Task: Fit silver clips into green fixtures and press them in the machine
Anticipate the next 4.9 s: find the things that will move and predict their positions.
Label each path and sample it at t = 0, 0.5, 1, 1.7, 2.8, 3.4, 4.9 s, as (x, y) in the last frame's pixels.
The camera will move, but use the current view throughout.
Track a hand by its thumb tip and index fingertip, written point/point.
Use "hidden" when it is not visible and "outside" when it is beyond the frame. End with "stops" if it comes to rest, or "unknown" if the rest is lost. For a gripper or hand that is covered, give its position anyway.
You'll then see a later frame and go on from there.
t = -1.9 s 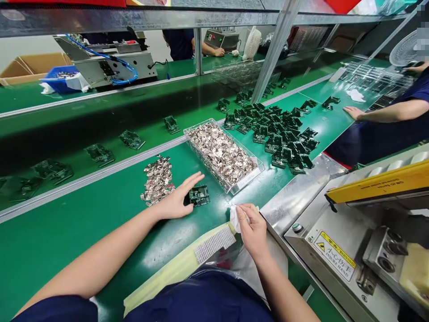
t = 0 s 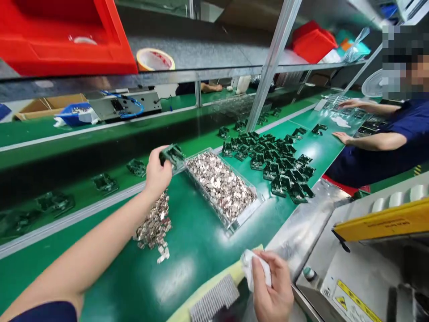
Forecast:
white wiping cloth: (253, 268) hidden hidden hidden outside (215, 238) (216, 239)
green plastic fixture: (172, 157) (202, 141) (183, 148) stops
green plastic fixture: hidden hidden outside outside (260, 263) (164, 140) (175, 148)
left hand: (173, 160)/(173, 148) (203, 140)/(200, 139) (229, 141)/(230, 131) unknown

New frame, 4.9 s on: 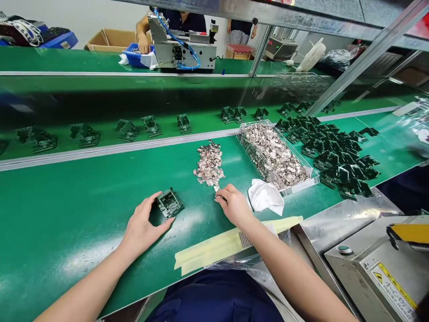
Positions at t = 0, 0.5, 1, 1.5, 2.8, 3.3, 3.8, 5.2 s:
green plastic fixture: (170, 203) (215, 204) (248, 196) (216, 180) (237, 221) (236, 224) (251, 238) (277, 228)
left hand: (172, 216)/(161, 194) (221, 221)/(207, 197) (262, 208)/(243, 196) (227, 193)/(210, 181) (236, 225)/(236, 210) (240, 227)/(237, 212) (259, 241)/(253, 224) (275, 234)/(276, 219)
right hand: (219, 197)/(216, 196) (245, 211)/(243, 213) (262, 224)/(256, 219) (237, 203)/(235, 197) (244, 221)/(243, 223) (244, 225)/(243, 226) (269, 241)/(269, 242) (301, 251)/(293, 249)

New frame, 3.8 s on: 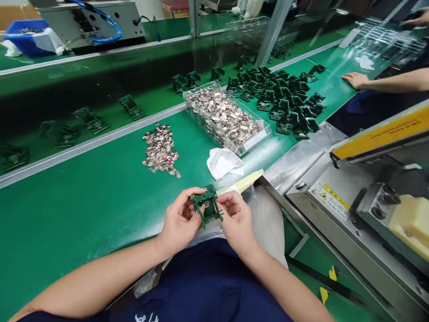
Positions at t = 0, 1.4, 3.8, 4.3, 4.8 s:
green plastic fixture: (206, 205) (234, 187) outside hidden hidden
green plastic fixture: (132, 107) (132, 107) (132, 107) (132, 107) (149, 100)
left hand: (209, 206)/(203, 192) (232, 193)/(231, 179) (319, 215)/(312, 181) (295, 175)/(304, 152) (156, 97)/(143, 88)
right hand: (219, 201)/(222, 203) (252, 199)/(245, 200) unknown

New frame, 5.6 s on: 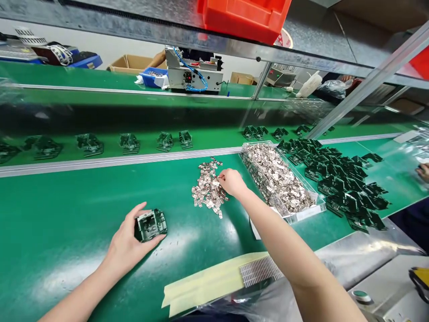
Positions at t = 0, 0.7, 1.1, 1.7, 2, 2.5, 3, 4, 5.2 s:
green plastic fixture: (151, 224) (189, 213) (189, 215) (218, 253) (220, 254) (217, 256) (252, 288) (285, 260) outside
left hand: (160, 231)/(145, 203) (203, 224)/(190, 205) (204, 229)/(192, 208) (223, 265)/(218, 238) (218, 262)/(221, 240) (218, 259)/(216, 241) (255, 287)/(251, 265) (285, 264)/(279, 245) (311, 308)/(321, 281)
right hand: (220, 179)/(220, 181) (218, 182)/(219, 184) (222, 198)/(220, 199) (225, 258)/(234, 244) (225, 257)/(235, 248) (223, 257)/(231, 250) (265, 293)/(271, 295) (271, 299)/(272, 313) outside/(365, 310)

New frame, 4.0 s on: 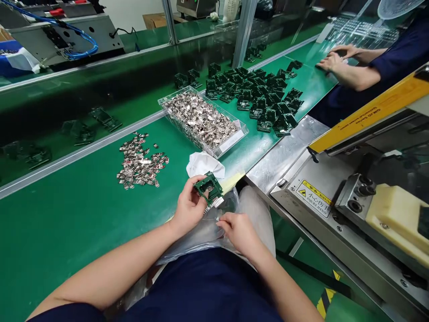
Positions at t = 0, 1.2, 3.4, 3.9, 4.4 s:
white wiping cloth: (204, 165) (204, 165) hidden (168, 166) (179, 154)
green plastic fixture: hidden outside (186, 169) (146, 163) (143, 135)
green plastic fixture: (208, 188) (235, 209) hidden hidden hidden
left hand: (209, 191)/(205, 178) (229, 210)/(233, 188) (188, 188)/(192, 155) (158, 180)/(144, 152) (154, 145)/(141, 122)
right hand: (218, 220)/(219, 228) (237, 228)/(248, 190) (248, 197)/(242, 190) (177, 167)/(170, 168) (186, 160)/(178, 154)

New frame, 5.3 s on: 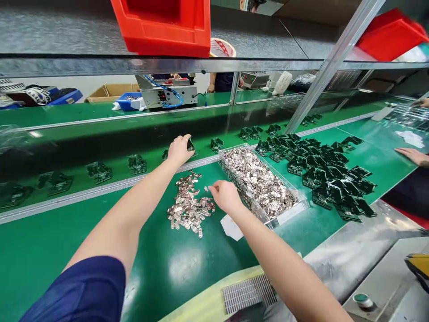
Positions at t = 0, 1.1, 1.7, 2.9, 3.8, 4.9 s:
green plastic fixture: (189, 145) (202, 276) (215, 277) (253, 298) (257, 309) (252, 320)
left hand: (192, 151)/(190, 137) (220, 305)/(201, 257) (229, 306)/(213, 261) (254, 314)/(251, 275) (249, 317)/(252, 280) (249, 320)/(248, 288)
right hand: (210, 187)/(211, 192) (218, 288)/(217, 291) (225, 290)/(223, 291) (260, 301)/(258, 308) (260, 309)/outside outside

